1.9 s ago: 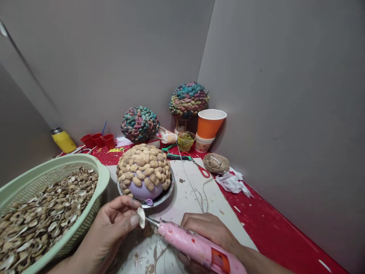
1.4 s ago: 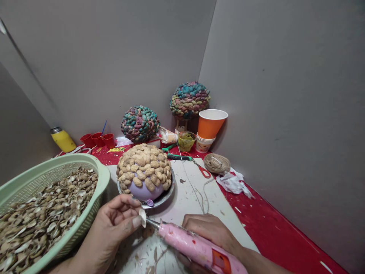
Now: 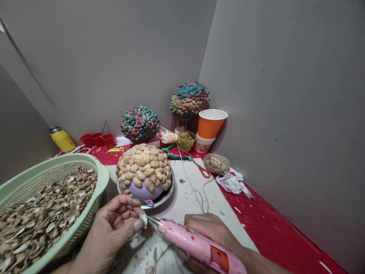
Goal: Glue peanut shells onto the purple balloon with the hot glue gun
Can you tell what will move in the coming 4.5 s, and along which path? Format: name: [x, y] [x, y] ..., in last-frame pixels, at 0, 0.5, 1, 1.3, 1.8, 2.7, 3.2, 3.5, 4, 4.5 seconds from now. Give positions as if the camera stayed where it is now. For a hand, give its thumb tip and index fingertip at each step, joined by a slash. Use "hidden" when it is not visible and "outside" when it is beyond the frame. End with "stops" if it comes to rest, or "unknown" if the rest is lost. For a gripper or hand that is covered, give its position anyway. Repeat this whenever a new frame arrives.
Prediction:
pale peanut shell half: [143, 219] [144, 221] [144, 221] [146, 224] [147, 227] [151, 235] [151, 231] [148, 220] [148, 218] [147, 221]
left hand: [145, 221]/[136, 206] [144, 220]/[137, 206] [145, 222]/[138, 208] [146, 223]/[139, 209] [147, 224]/[140, 208] [149, 227]/[147, 208] [146, 224]/[140, 204] [144, 219]/[135, 203] [142, 221]/[135, 206] [145, 224]/[136, 207]

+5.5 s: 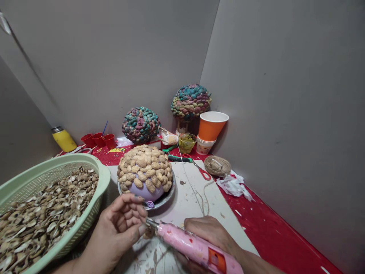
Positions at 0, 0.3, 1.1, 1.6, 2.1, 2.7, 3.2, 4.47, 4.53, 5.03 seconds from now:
pink hot glue gun: [195, 248] [194, 248] [195, 248] [195, 247] [194, 249] [194, 249] [194, 246] [174, 245] [174, 245] [173, 248]
pale peanut shell half: [145, 225] [146, 224] [144, 217] [143, 215] [143, 214] [141, 213] [143, 217] [124, 183] [125, 183] [127, 180]
left hand: [146, 225]/[139, 205] [147, 224]/[141, 203] [145, 219]/[135, 202] [144, 215]/[133, 201] [143, 214]/[132, 201] [136, 211]/[129, 197] [138, 213]/[131, 200] [131, 182]/[117, 175] [133, 182]/[119, 175] [131, 181]/[123, 173]
right hand: [182, 250]/[199, 259] [182, 252]/[197, 260] [182, 254]/[199, 261] [182, 251]/[200, 260] [186, 257]/[203, 260] [184, 253]/[201, 260] [183, 249]/[199, 260] [178, 253]/[189, 255] [178, 251]/[189, 254] [190, 260]/[189, 256]

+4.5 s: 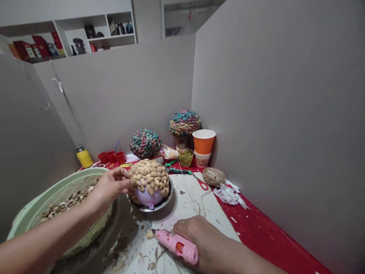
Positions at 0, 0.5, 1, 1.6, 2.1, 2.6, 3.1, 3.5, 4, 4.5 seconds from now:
pale peanut shell half: [133, 183] [135, 181] [135, 182] [136, 183] [137, 184] [139, 186] stops
left hand: [139, 182]/[129, 178] [138, 182]/[132, 177] [136, 184]/[134, 180] [133, 186]/[135, 183] [134, 185]/[134, 182] [133, 181]/[131, 174] [136, 180]/[142, 163] stops
right hand: [176, 245]/[185, 248] [187, 254]/[186, 250] unknown

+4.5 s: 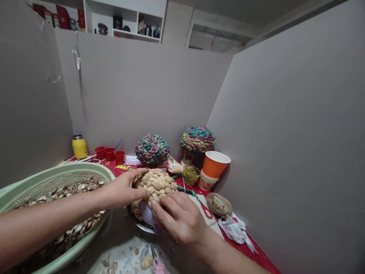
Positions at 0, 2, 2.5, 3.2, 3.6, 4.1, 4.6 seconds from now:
pink hot glue gun: [158, 266] [158, 266] [158, 266] [158, 266] [158, 266] [157, 270] [172, 263]
left hand: [149, 193]/[149, 170] outside outside outside outside [144, 248]/[143, 235] [148, 270]/[148, 266]
right hand: [160, 211]/[152, 204] outside outside outside outside outside outside

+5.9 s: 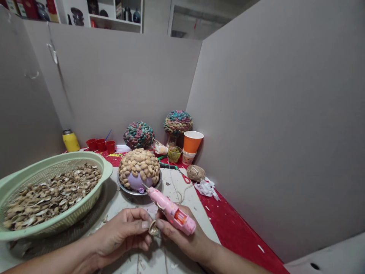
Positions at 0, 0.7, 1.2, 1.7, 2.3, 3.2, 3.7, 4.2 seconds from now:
pink hot glue gun: [173, 211] [176, 219] [182, 207] [174, 218] [172, 225] [170, 225] stops
tan peanut shell half: [153, 228] [152, 234] [142, 212] [134, 195] [137, 198] stops
left hand: [152, 223]/[152, 225] [150, 242]/[148, 230] outside/[151, 264] [134, 196]/[132, 190] [136, 200]/[134, 194] [138, 202]/[136, 197] stops
right hand: [157, 223]/[161, 225] [158, 229]/[168, 231] [167, 212]/[168, 217] [163, 222]/[172, 225] [165, 234]/[172, 231] [162, 230]/[170, 232] stops

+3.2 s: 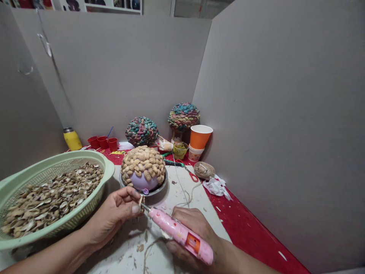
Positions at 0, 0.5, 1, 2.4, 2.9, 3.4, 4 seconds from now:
left hand: [141, 207]/[139, 201] [141, 208]/[139, 201] [141, 208]/[139, 201] [139, 206]/[138, 195] [138, 203]/[136, 193] [137, 201]/[136, 191] [137, 201]/[135, 190]
right hand: [169, 241]/[179, 241] [170, 242]/[180, 241] [168, 240]/[180, 240] [167, 234]/[182, 237] [167, 236]/[180, 238] [168, 238]/[180, 241] [167, 240]/[178, 241]

